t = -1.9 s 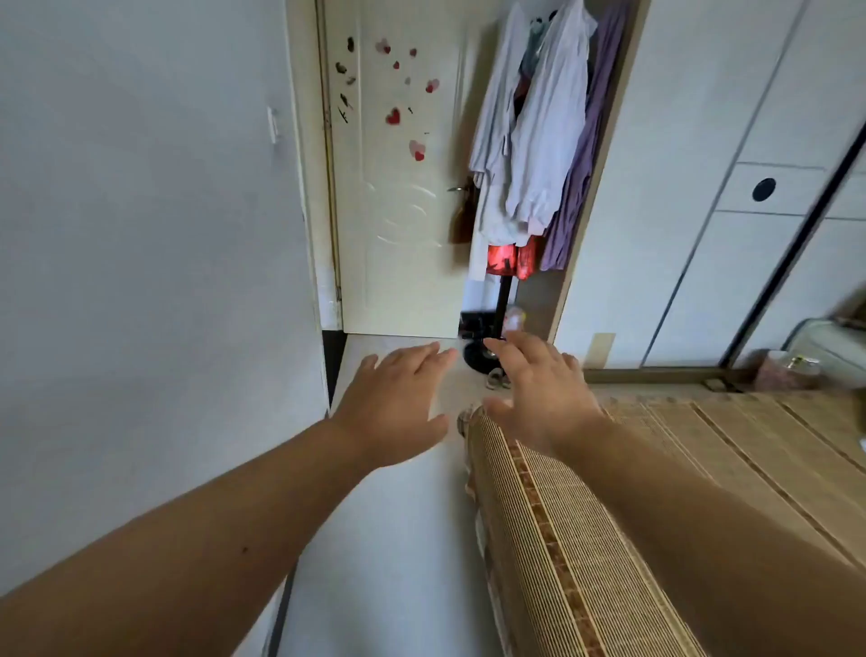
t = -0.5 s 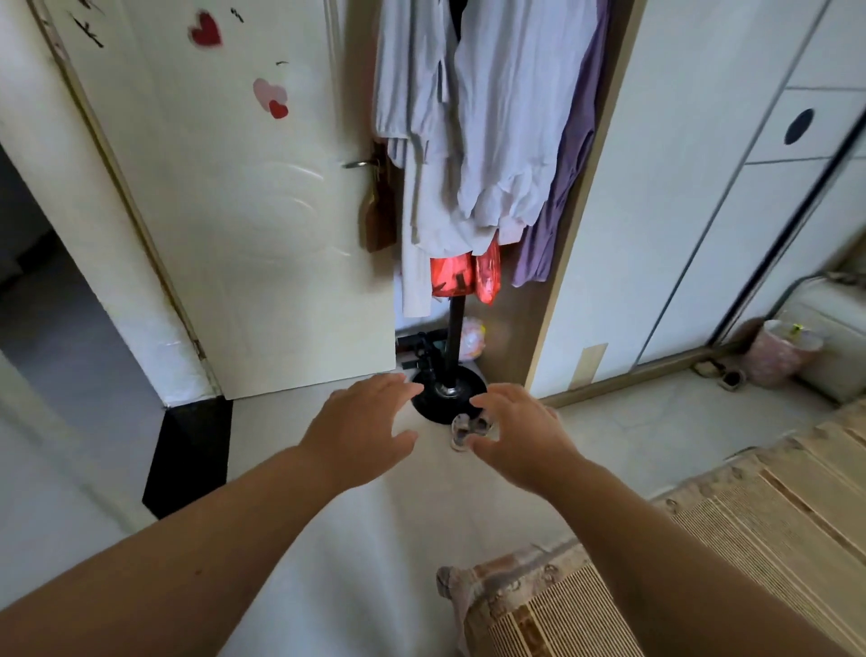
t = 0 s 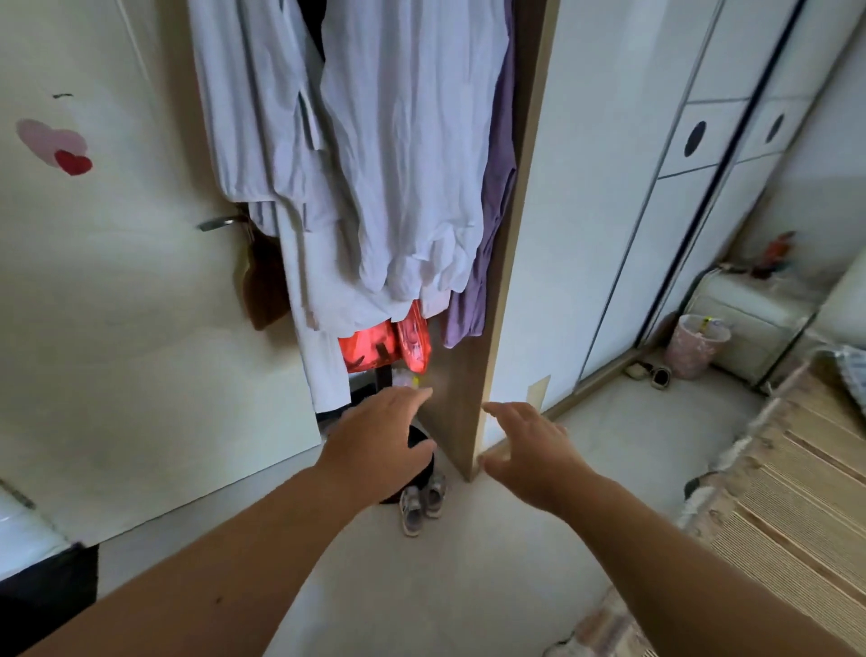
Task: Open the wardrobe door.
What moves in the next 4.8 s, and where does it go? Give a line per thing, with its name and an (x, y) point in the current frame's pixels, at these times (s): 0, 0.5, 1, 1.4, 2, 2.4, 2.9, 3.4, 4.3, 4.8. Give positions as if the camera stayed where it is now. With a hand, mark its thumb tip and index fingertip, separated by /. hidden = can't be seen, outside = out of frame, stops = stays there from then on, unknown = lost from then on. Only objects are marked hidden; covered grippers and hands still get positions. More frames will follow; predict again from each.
white sliding wardrobe door: (602, 169) (602, 169) (602, 169) (602, 169) (602, 169) (602, 169) (602, 169) outside outside outside
left hand: (431, 435)/(430, 381) (483, 345)/(495, 316) (605, 291)/(615, 271) (644, 256)/(648, 237) (682, 159)/(686, 136) (680, 119)/(672, 99) (646, 67)/(639, 39) (583, 15)/outside outside (646, 8)/outside
right hand: (472, 452)/(481, 397) (515, 362)/(531, 336) (626, 307)/(637, 289) (656, 262)/(661, 245) (686, 140)/(691, 118) (681, 92)/(679, 71) (653, 49)/(653, 25) (607, 19)/outside (640, 27)/outside (673, 14)/outside

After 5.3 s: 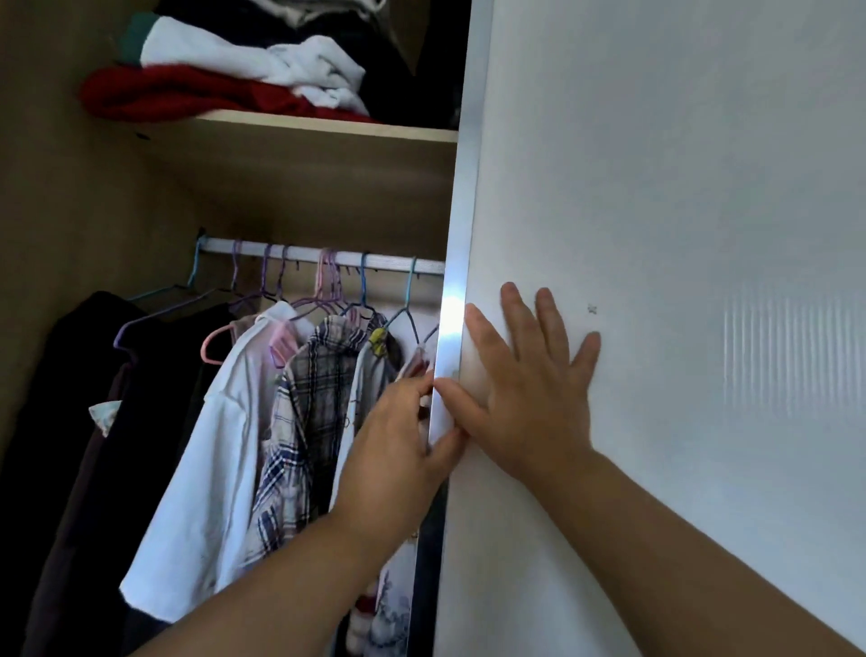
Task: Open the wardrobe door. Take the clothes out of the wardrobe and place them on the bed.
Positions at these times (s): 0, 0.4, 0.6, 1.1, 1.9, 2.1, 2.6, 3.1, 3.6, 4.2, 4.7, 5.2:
white sliding wardrobe door: (670, 339) (772, 351) (792, 358) (819, 390) outside stops
black garment on blue hanger: (47, 447) (47, 447) (47, 447) (47, 447) (47, 447) (47, 447) (47, 447) (47, 447) (41, 390) (16, 419) outside outside
left hand: (474, 421)/(461, 377) (560, 437)/(535, 385) (593, 452)/(557, 376) (609, 459)/(588, 400) (345, 456)/(347, 372) (151, 446)/(189, 380) outside outside outside outside (86, 334)/(117, 262) (293, 489)/(282, 502)
right hand: (442, 372)/(472, 312) (522, 393)/(557, 317) (557, 395)/(591, 319) (579, 390)/(613, 320) (354, 436)/(371, 370) (217, 412)/(243, 369) (36, 305)/(84, 281) (94, 302)/(130, 296) (170, 302)/(184, 316) (176, 267)/(186, 283) (257, 312)/(235, 310) outside

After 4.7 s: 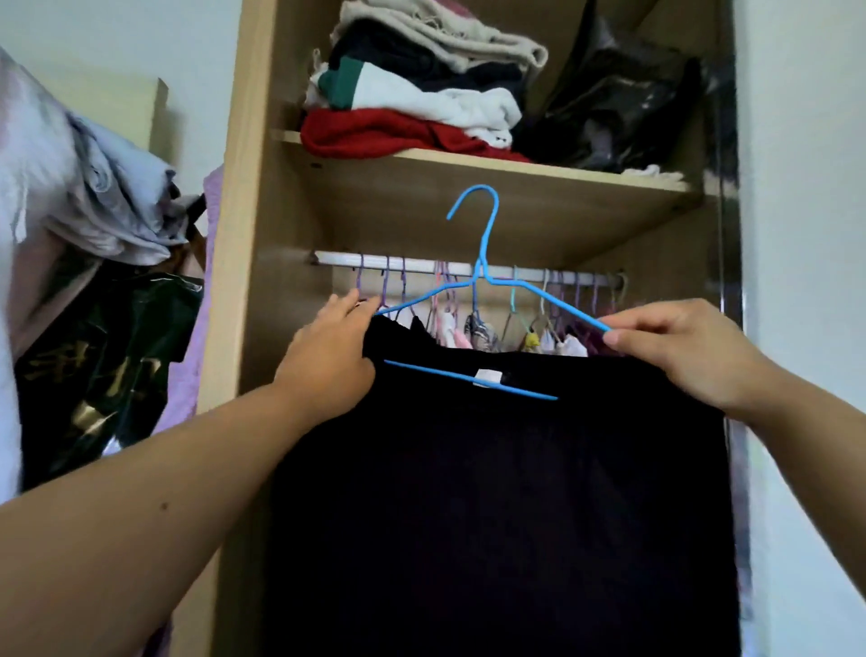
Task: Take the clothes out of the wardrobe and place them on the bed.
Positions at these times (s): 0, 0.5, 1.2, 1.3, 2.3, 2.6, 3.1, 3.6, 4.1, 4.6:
black garment on blue hanger: (501, 515) outside outside hidden hidden hidden hidden hidden hidden hidden
left hand: (364, 356)/(373, 292) (572, 465)/(567, 475) outside outside unknown
right hand: (600, 338)/(587, 337) outside unknown

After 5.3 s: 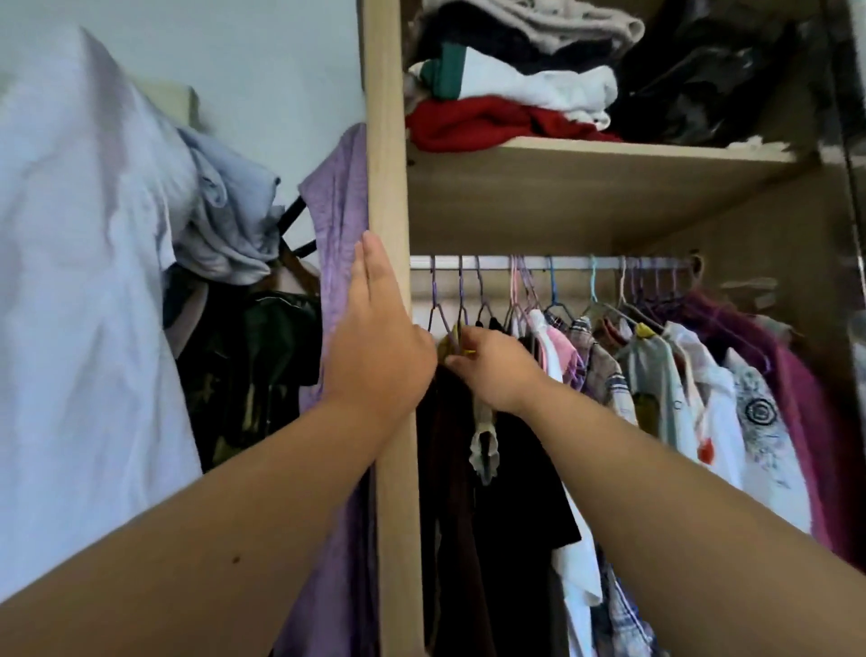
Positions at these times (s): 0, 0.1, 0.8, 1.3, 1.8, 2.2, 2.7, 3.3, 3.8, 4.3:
maroon striped shorts on purple hanger: (453, 515) (452, 501) (461, 456) (616, 590) outside hidden hidden hidden hidden hidden
left hand: (412, 326)/(363, 229) (408, 325)/(360, 232) (412, 320)/(362, 231) (509, 392)/(511, 311) (746, 543)/(723, 567) outside unknown
right hand: (448, 359)/(457, 352) (444, 353)/(447, 352) (493, 306)/(489, 311) (716, 352)/(715, 376) outside unknown

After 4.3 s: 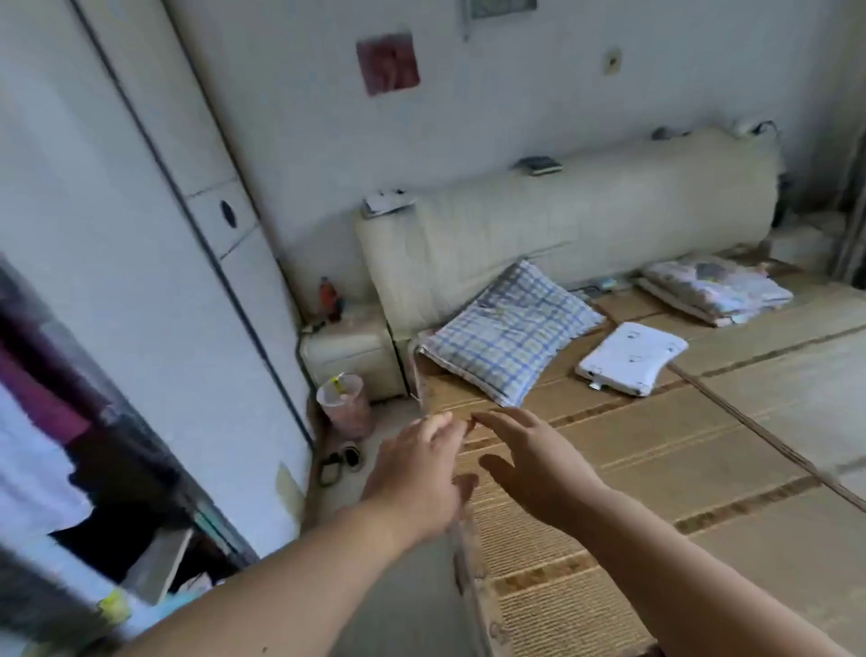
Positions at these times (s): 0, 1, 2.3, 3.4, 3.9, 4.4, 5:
left hand: (479, 468)/(467, 408) outside unknown
right hand: (478, 454)/(466, 407) outside outside (93, 310)/(93, 330) outside outside outside

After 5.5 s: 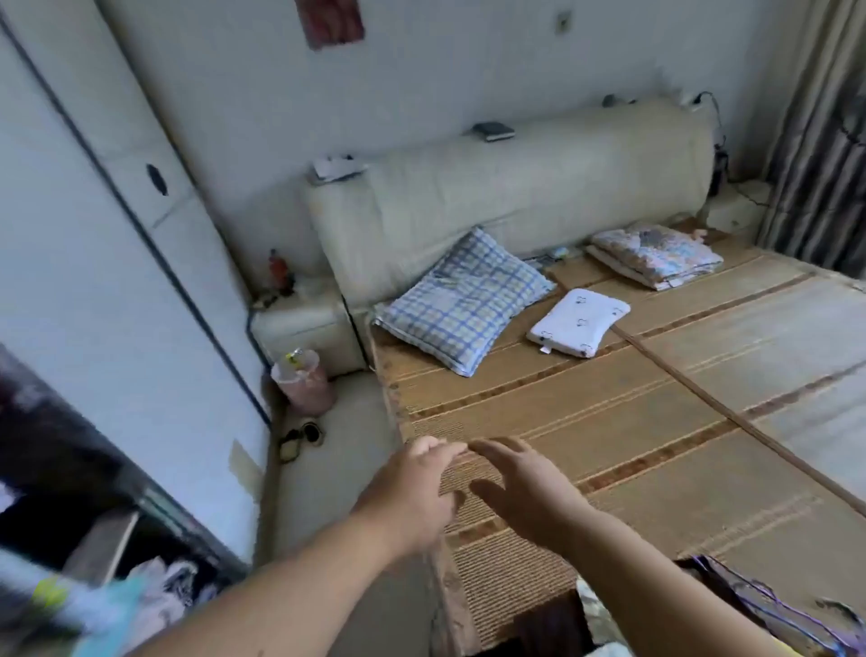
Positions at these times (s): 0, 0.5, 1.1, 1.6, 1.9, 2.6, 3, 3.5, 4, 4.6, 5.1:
black T-shirt on purple hanger: outside outside outside outside outside outside outside outside (282, 442) outside outside
left hand: (462, 483)/(467, 431) outside unknown
right hand: (466, 481)/(459, 433) outside unknown

